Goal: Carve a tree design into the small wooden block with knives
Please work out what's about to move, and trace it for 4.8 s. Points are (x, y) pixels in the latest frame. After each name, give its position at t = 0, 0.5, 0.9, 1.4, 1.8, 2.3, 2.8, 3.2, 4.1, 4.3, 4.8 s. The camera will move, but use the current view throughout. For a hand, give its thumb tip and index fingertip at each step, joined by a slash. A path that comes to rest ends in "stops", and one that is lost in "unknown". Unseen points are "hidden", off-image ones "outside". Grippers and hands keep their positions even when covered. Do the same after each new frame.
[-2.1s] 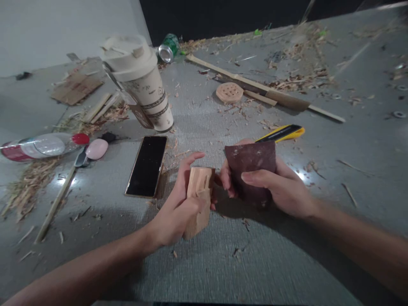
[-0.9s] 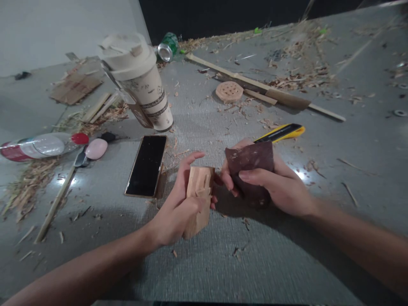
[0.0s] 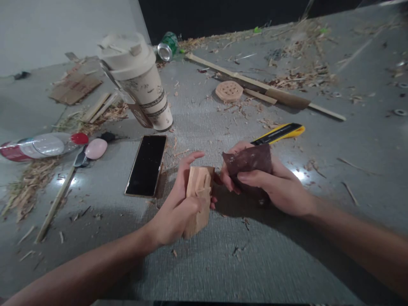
small carved wooden block: (198, 201) (199, 200) (199, 200) (199, 200) (198, 202) (194, 207) (189, 207) (189, 206) stops
dark maroon sandpaper: (249, 167) (247, 168) (244, 169) (242, 170) (235, 170) (237, 170) (239, 179) (232, 182) stops
left hand: (212, 200)/(203, 155) (211, 201)/(202, 156) (212, 201)/(203, 155) (209, 200)/(202, 155) (200, 177)/(201, 155) (200, 163)/(212, 162) (199, 160)/(215, 193) (200, 161)/(212, 174) (200, 160)/(215, 175) (200, 161)/(213, 167) (201, 161)/(214, 167)
right hand: (234, 173)/(232, 171) (231, 177)/(229, 174) (227, 181)/(234, 184) (223, 179)/(225, 177) (224, 173)/(232, 183) (224, 179)/(228, 181) (224, 176)/(225, 190) (221, 189)/(216, 193) (222, 188)/(219, 191) (222, 185)/(242, 199) (220, 187)/(239, 201)

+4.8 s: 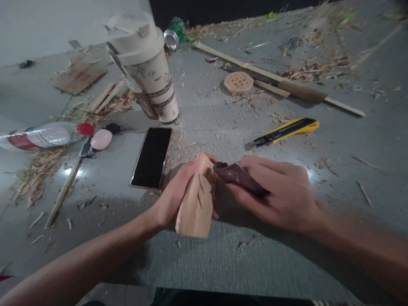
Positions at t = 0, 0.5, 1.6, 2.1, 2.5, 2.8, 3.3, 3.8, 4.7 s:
small carved wooden block: (197, 197) (192, 178) (197, 188) (202, 184) (211, 199) (218, 200) (219, 198) (220, 199) (223, 194)
dark maroon sandpaper: (242, 177) (246, 158) (229, 147) stops
yellow and black utility knife: (285, 131) (285, 131) (232, 179) (231, 174) (248, 168) (250, 169) (251, 169) (252, 167) (252, 166)
left hand: (210, 153)/(221, 162) (189, 138)/(207, 147) (203, 148)/(215, 159) (199, 150)/(216, 149) (214, 157)/(226, 161) (220, 170)/(226, 151) (217, 187)/(228, 156) (216, 181)/(233, 152) (216, 194)/(226, 148)
right hand: (228, 181)/(247, 196) (260, 139)/(244, 138) (227, 187)/(229, 188) (224, 180)/(229, 179) (226, 171)/(230, 159) (226, 171)/(241, 172) (228, 171)/(240, 171) (230, 168)/(243, 171) (229, 173)/(240, 170)

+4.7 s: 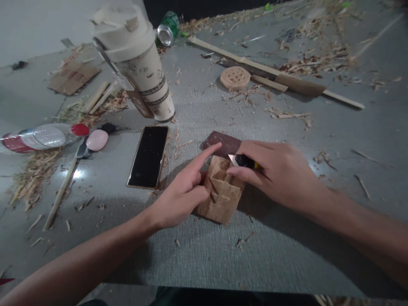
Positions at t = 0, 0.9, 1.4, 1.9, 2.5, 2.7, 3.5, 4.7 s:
small carved wooden block: (221, 191) (198, 162) (197, 161) (198, 160) stops
yellow and black utility knife: (249, 162) (250, 149) (248, 159) (223, 179) (225, 176) (225, 176) (224, 180) (223, 182)
left hand: (213, 192)/(222, 145) (218, 165)/(217, 160) (227, 194)/(219, 171) (236, 195)/(229, 170) (233, 182)/(221, 160) (231, 180)/(218, 159) (233, 193)/(215, 164) (229, 195)/(213, 165)
right hand: (226, 170)/(237, 167) (236, 149)/(239, 137) (234, 165)/(232, 156) (223, 183)/(215, 181) (222, 179)/(218, 180) (222, 179)/(220, 181) (222, 185)/(217, 187) (219, 186)/(218, 188)

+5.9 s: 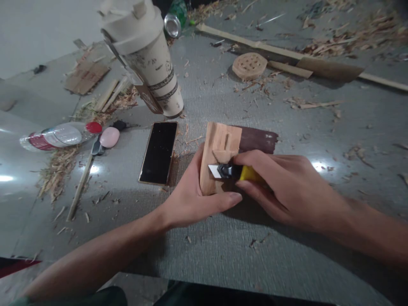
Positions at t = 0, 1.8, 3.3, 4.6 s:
small carved wooden block: (220, 158) hidden (201, 153) (202, 155)
yellow and black utility knife: (245, 173) (268, 152) (250, 170) (255, 158)
right hand: (236, 179)/(235, 174) (254, 158)/(247, 147) (246, 170)/(241, 167) (252, 157)/(249, 155)

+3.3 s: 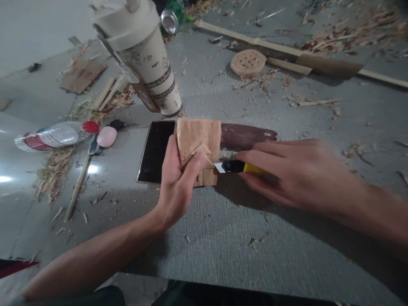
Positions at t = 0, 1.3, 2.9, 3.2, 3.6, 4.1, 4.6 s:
small carved wooden block: (199, 152) (200, 154) (202, 151) (219, 168) (203, 157) (202, 157) (199, 156)
yellow and black utility knife: (249, 168) (254, 157) (256, 150) (332, 81) (253, 164) (250, 168) (247, 161)
left hand: (203, 149)/(199, 139) (205, 144)/(201, 139) (206, 150)/(204, 140) (222, 168)/(218, 164) (205, 151)/(203, 143) (206, 151)/(202, 144) (202, 151)/(200, 146)
right hand: (245, 169)/(240, 166) (250, 155)/(247, 154) (260, 147)/(252, 137) (316, 83)/(309, 63) (251, 163)/(248, 162) (246, 169)/(247, 169) (248, 155)/(248, 155)

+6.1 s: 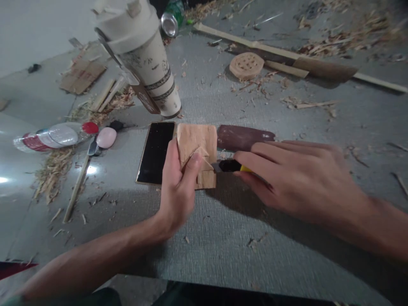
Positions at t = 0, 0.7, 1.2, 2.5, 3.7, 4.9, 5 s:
small carved wooden block: (198, 156) (196, 157) (201, 157) (201, 156) (207, 160) (203, 156) (203, 157)
yellow and black utility knife: (245, 168) (265, 148) (246, 169) (248, 163) (251, 160) (249, 157) (249, 157)
left hand: (202, 150)/(199, 145) (199, 147)/(197, 144) (205, 150)/(203, 143) (205, 149)/(203, 143) (209, 155)/(209, 153) (204, 152)/(204, 148) (203, 152)/(204, 148)
right hand: (243, 166)/(247, 171) (260, 147)/(257, 144) (243, 167)/(246, 169) (245, 164)/(247, 163) (248, 159)/(246, 157) (246, 157)/(243, 154) (245, 158)/(243, 153)

